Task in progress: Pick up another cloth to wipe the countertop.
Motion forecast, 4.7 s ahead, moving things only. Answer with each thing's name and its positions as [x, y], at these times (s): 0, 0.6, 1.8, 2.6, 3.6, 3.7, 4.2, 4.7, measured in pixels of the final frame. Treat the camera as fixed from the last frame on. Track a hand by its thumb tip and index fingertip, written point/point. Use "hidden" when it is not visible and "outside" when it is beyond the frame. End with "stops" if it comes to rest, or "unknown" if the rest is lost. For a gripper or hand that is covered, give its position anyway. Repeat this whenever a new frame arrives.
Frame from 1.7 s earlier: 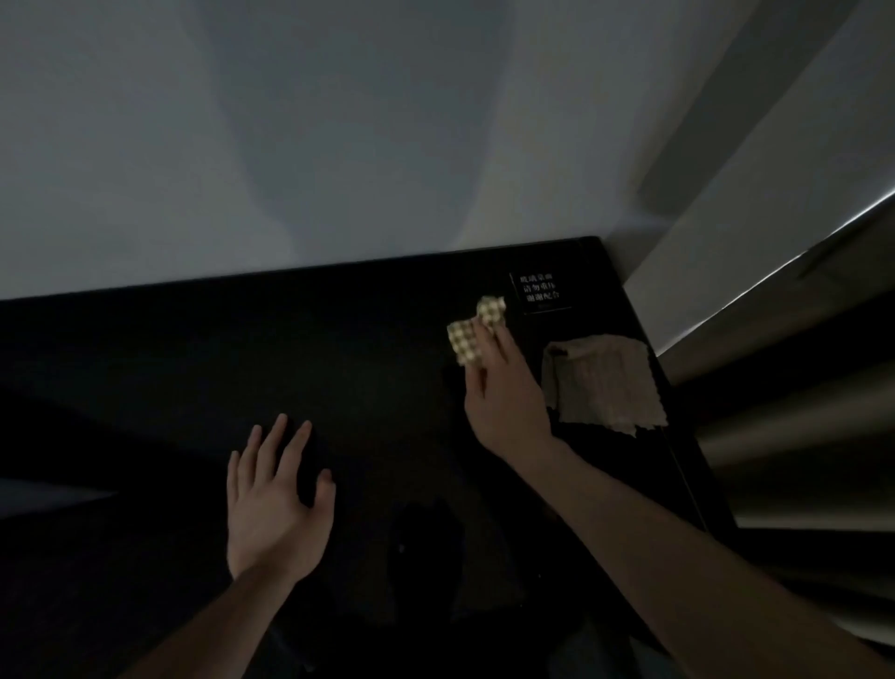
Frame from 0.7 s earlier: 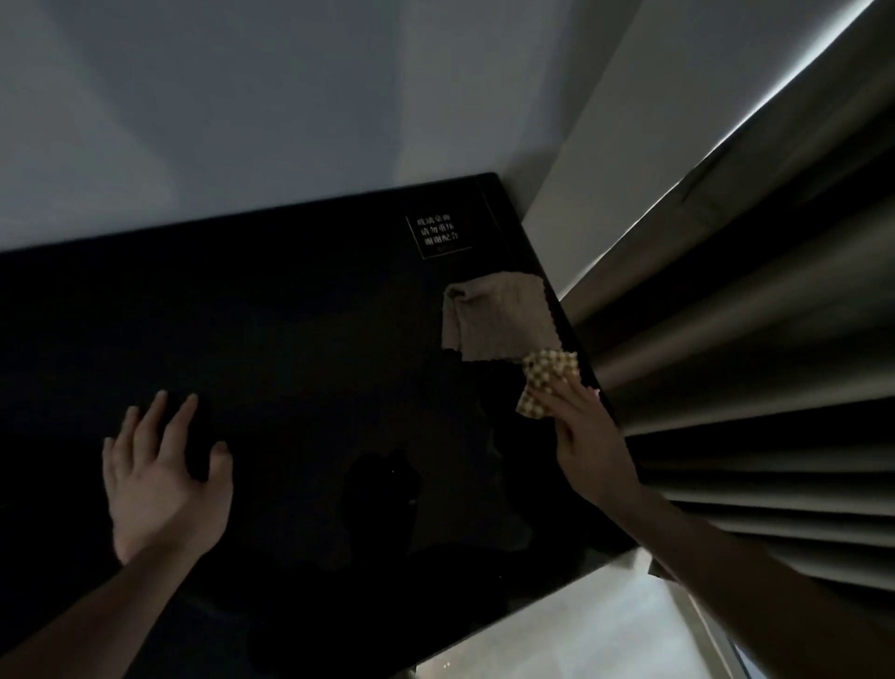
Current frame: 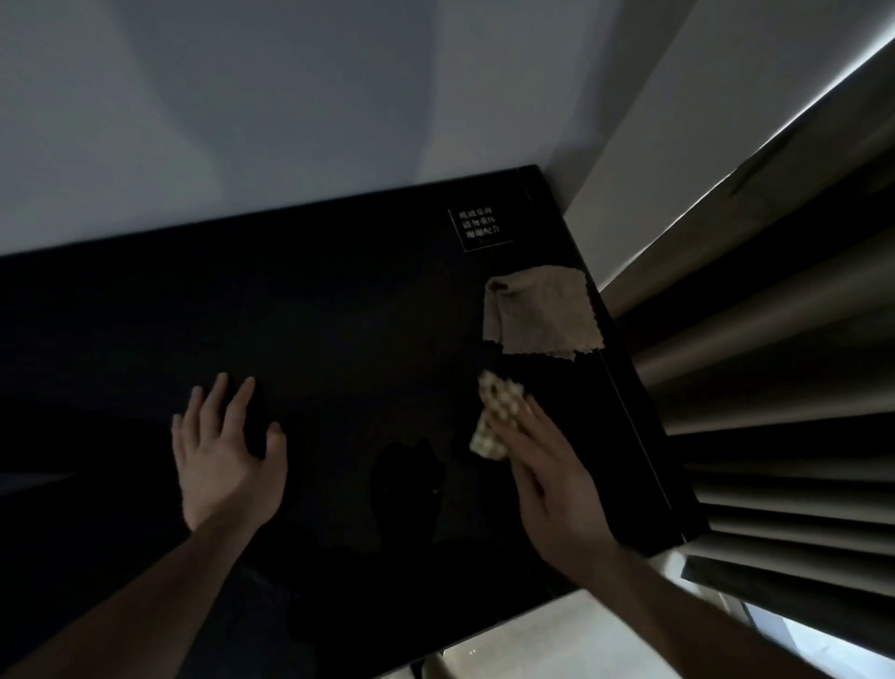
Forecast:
yellow checkered cloth: [499, 416] [481, 498] [429, 677] [367, 670] [229, 630] outside [214, 414] [18, 661]
left hand: [273, 423]/[244, 381] [273, 426]/[245, 382] [270, 434]/[251, 393] outside/[3, 666] outside/[3, 645] outside/[2, 644] outside outside
right hand: [517, 454]/[492, 415] [481, 541]/[452, 515] outside outside/[335, 673] [249, 668]/[170, 646] outside [223, 456]/[201, 405] outside

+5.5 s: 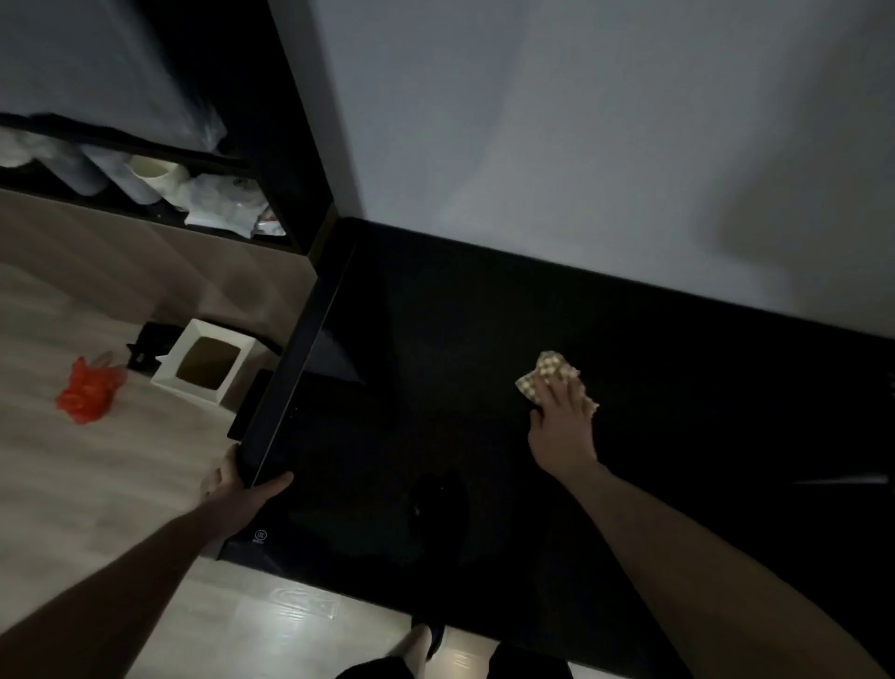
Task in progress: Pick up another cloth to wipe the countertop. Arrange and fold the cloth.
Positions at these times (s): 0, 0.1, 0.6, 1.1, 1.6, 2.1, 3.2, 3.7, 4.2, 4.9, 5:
yellow checkered cloth: [552, 384] [502, 392] [346, 447] [336, 327] [322, 552] [415, 269] [596, 542] [890, 631] outside outside outside
left hand: [291, 474]/[238, 450] [287, 474]/[241, 449] [281, 474]/[248, 451] [279, 473]/[245, 446] [261, 474]/[242, 445] [258, 478]/[246, 445] [475, 488]/[486, 452] outside/[877, 526] outside outside outside
right hand: [536, 415]/[537, 378] [489, 434]/[481, 402] [357, 464]/[343, 440] [330, 358]/[321, 325] [354, 580]/[307, 560] [411, 298]/[406, 261] [612, 538]/[608, 518] outside outside outside outside

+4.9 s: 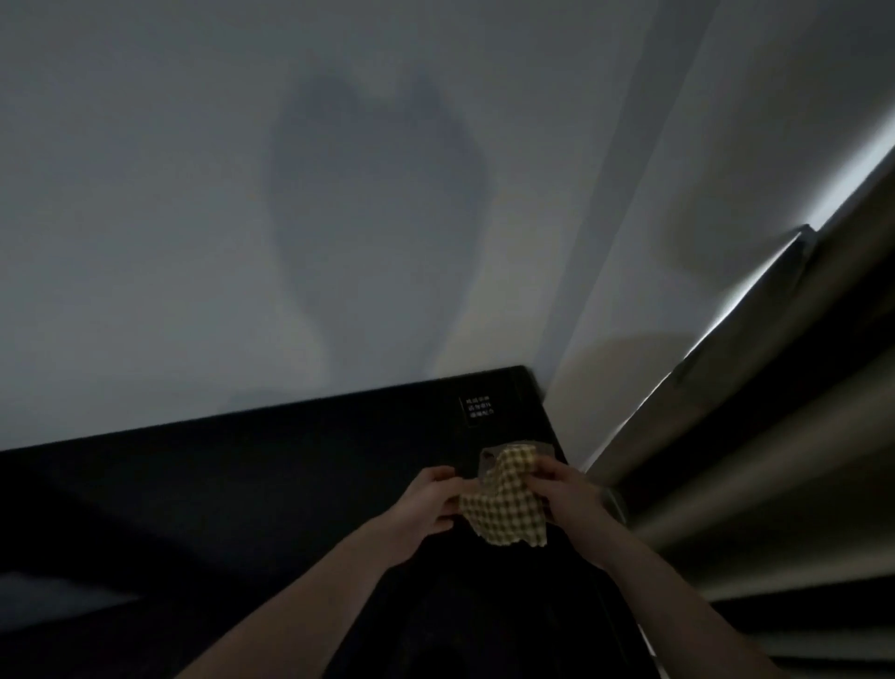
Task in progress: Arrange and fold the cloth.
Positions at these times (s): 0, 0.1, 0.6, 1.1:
yellow checkered cloth: [505, 501] [515, 484] [512, 416] [496, 400]
left hand: [478, 485]/[462, 475] [494, 470]/[487, 460] [497, 414]/[488, 412] [494, 438]/[490, 413]
right hand: [522, 481]/[509, 470] [529, 465]/[512, 454] [529, 406]/[522, 405] [523, 424]/[513, 406]

